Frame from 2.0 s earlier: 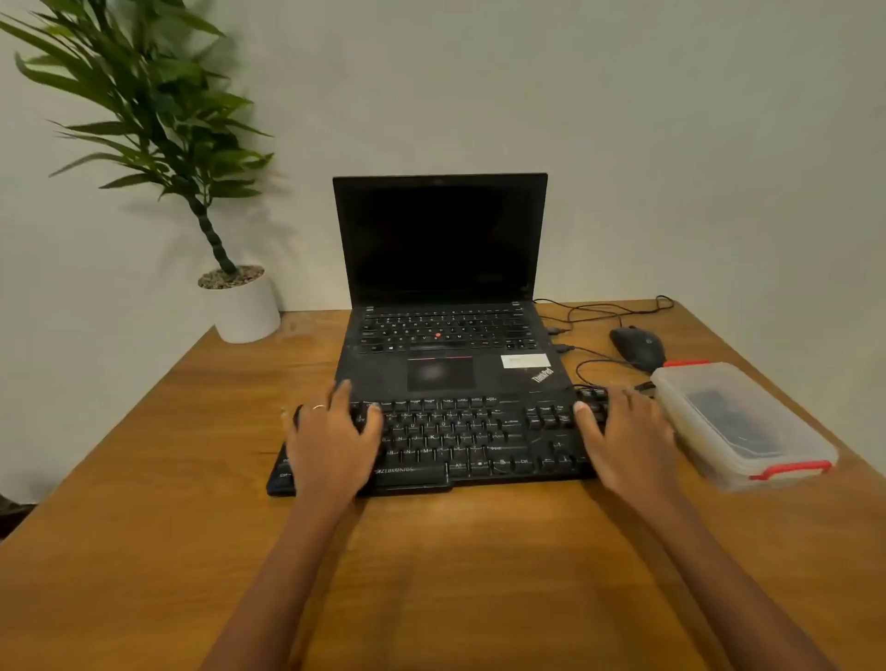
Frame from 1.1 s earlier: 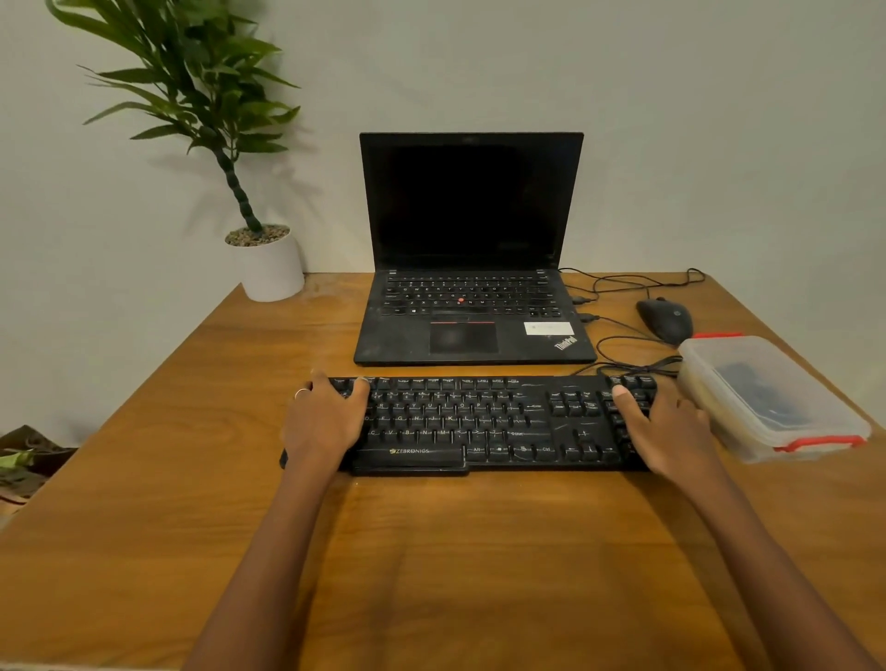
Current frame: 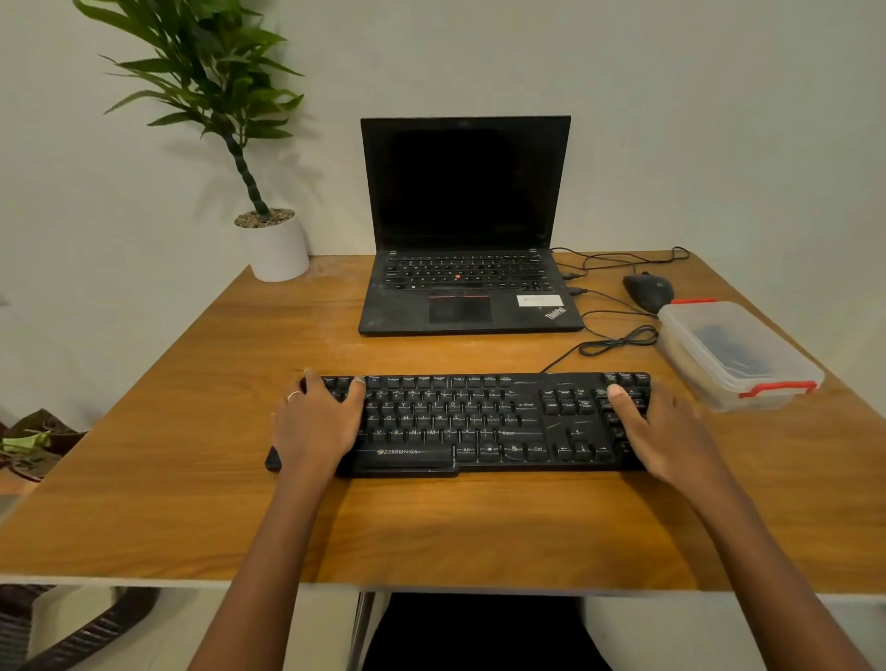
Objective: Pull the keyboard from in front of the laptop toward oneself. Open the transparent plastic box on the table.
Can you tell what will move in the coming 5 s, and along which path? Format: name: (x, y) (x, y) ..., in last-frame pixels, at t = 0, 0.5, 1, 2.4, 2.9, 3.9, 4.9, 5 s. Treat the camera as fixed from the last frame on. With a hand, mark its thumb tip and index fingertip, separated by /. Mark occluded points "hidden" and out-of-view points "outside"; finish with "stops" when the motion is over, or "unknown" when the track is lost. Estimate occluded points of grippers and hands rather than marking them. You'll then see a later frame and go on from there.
clear plastic box with red latches: (732, 364) (732, 364) (732, 364) (771, 415) (774, 412) (772, 410) (778, 403) (781, 403)
clear plastic box lid: (737, 347) (737, 347) (737, 347) (784, 397) (786, 396) (780, 397) (785, 385) (789, 381)
left hand: (355, 375)/(306, 365) (467, 376)/(429, 347) (708, 344)/(680, 304) (775, 411)/(749, 364) (773, 407)/(749, 365) (712, 323)/(702, 351) (767, 407)/(746, 367) (763, 396)/(724, 365)
right hand: (611, 384)/(645, 382) (616, 395)/(625, 369) (740, 374)/(750, 348) (820, 467)/(830, 449) (801, 455)/(802, 421) (772, 443)/(769, 414) (753, 423)/(853, 368) (758, 413)/(855, 369)

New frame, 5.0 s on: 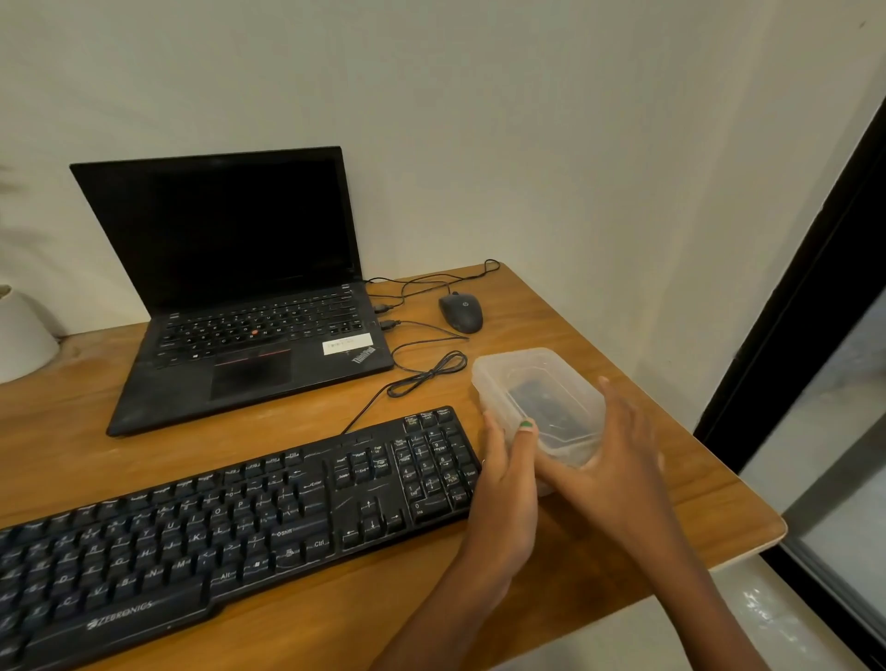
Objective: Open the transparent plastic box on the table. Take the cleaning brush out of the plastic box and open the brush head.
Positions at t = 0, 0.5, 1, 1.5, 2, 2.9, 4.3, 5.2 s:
clear plastic box with red latches: (544, 422) (546, 422) (547, 423) (546, 422) (545, 422) (568, 423) stops
clear plastic box lid: (544, 400) (587, 377) (621, 396) (615, 400) (579, 395) stops
black retractable cleaning brush: (545, 416) (545, 416) (545, 416) (545, 416) (542, 419) (460, 384) (282, 379) (299, 379)
left hand: (527, 420)/(500, 389) (530, 418)/(507, 388) (545, 435)/(508, 396) (539, 436)/(510, 397) (544, 441)/(507, 391) (445, 388)/(475, 375) (227, 355)/(289, 342) (276, 369)/(291, 343)
right hand: (522, 442)/(601, 370) (629, 376)/(611, 380) (678, 386)/(698, 380) (649, 409)/(664, 409) (563, 379)/(560, 360) (425, 401)/(456, 324) (259, 392)/(282, 357) (280, 372)/(280, 364)

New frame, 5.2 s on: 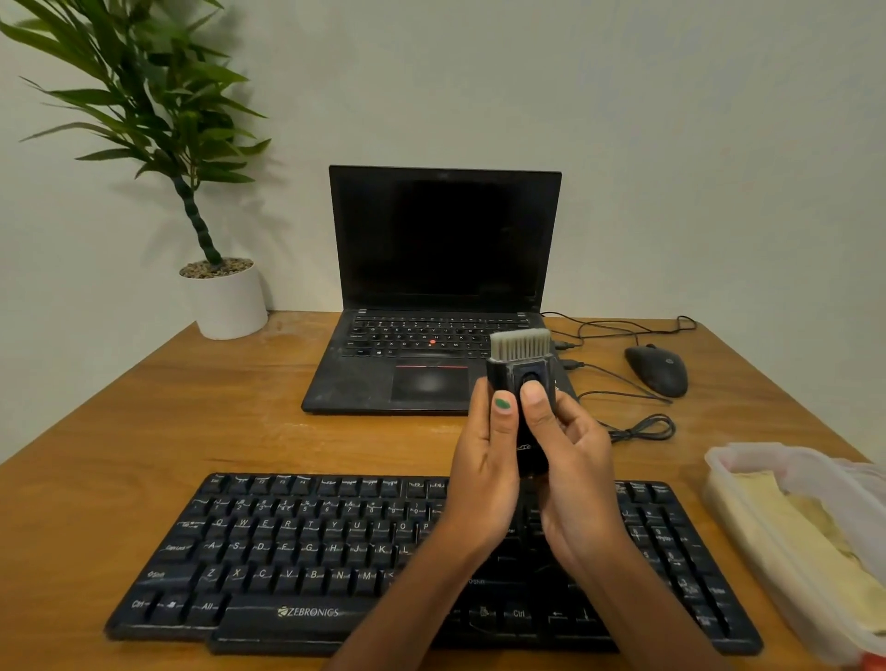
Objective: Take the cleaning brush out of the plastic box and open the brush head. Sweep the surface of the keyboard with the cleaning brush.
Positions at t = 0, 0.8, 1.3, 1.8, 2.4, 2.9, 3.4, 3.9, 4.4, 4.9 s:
black retractable cleaning brush: (523, 405) (619, 451) (826, 545) (795, 501) (711, 460) (715, 442) (697, 452) (680, 461) (706, 459) (703, 469)
left hand: (524, 390)/(525, 363) (598, 438)/(592, 410) (623, 588)/(563, 445) (606, 657)/(568, 456) (614, 655)/(574, 460) (620, 653)/(576, 459) stops
right hand: (526, 393)/(509, 384) (620, 444)/(615, 403) (806, 541)/(822, 515) (796, 460)/(815, 467) (694, 424)/(717, 428) (693, 406)/(708, 411) (671, 418)/(688, 417) (654, 429)/(672, 429) (678, 421)/(697, 423) (674, 436)/(693, 436)

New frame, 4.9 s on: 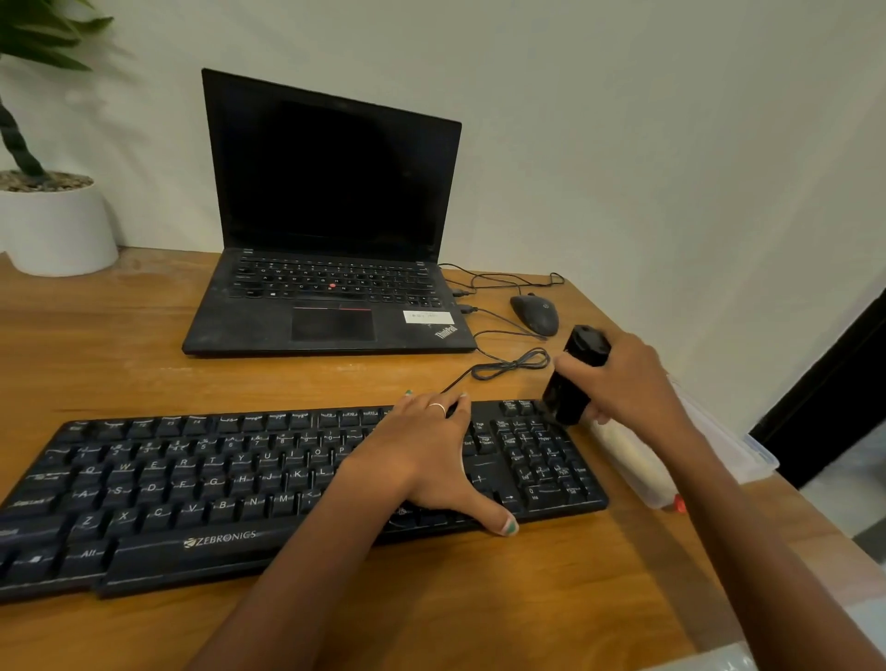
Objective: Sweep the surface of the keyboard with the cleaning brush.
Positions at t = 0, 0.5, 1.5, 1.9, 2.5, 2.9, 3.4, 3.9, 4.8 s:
black retractable cleaning brush: (574, 376) (587, 369) (587, 379) (591, 410) (598, 419) (631, 447) (641, 432) (651, 449) (628, 446)
right hand: (554, 354)/(567, 354) (568, 350)/(580, 351) (565, 358)/(582, 371) (567, 381)/(585, 388) (573, 387)/(593, 400) (606, 418)/(626, 432) (611, 411)/(629, 422) (617, 415)/(631, 412) (599, 415)/(615, 418)

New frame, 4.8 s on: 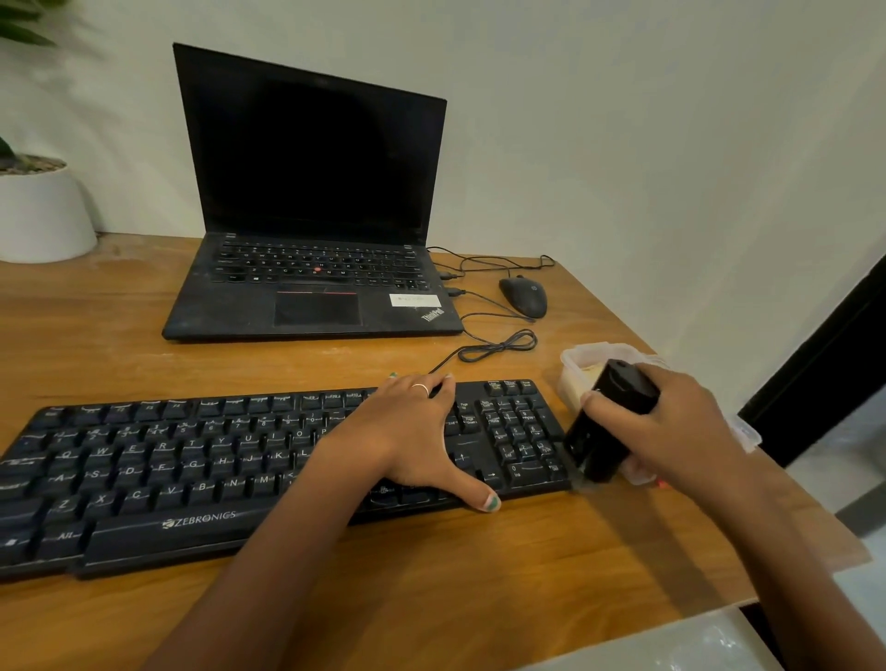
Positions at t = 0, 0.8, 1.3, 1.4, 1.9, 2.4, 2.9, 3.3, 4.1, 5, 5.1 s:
black retractable cleaning brush: (608, 422) (595, 401) (560, 351) (564, 358) (542, 350) (528, 346) (550, 335) (519, 344) (544, 336) (546, 338) (535, 339)
right hand: (579, 392)/(596, 394) (565, 377)/(582, 382) (549, 326)/(559, 329) (549, 334)/(557, 335) (523, 326)/(539, 326) (507, 324)/(525, 317) (531, 318)/(545, 313) (502, 319)/(517, 322) (523, 318)/(540, 322) (525, 320)/(542, 316) (519, 317)/(534, 320)

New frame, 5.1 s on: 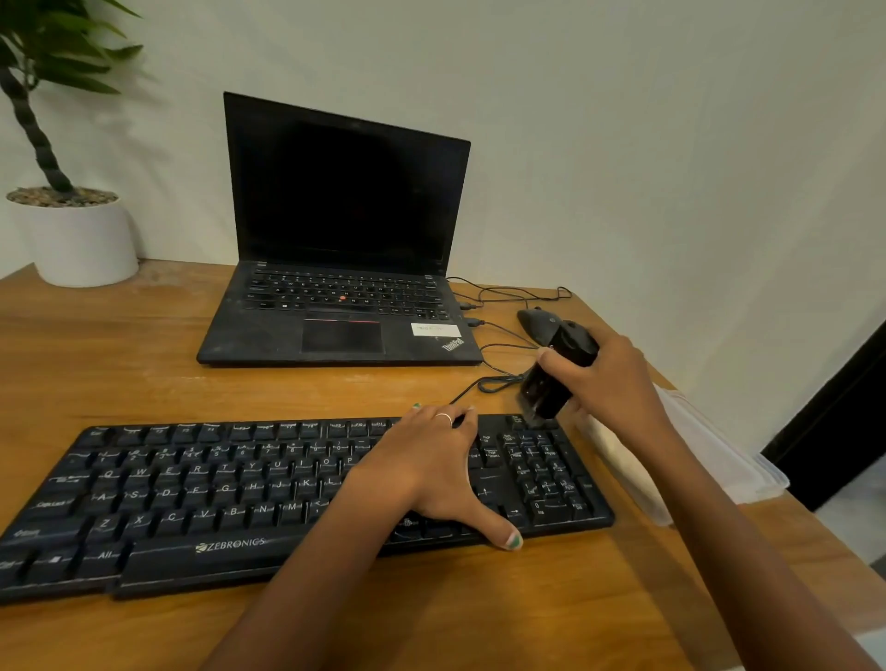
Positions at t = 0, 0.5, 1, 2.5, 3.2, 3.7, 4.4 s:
black retractable cleaning brush: (556, 374) (582, 387) (570, 406) (593, 438) (594, 444) (602, 439) (609, 457)
right hand: (540, 352)/(555, 355) (556, 367)/(574, 365) (545, 384)/(563, 392) (561, 406)/(584, 412) (565, 409)/(586, 420) (576, 403)/(597, 416) (582, 426)/(600, 432)

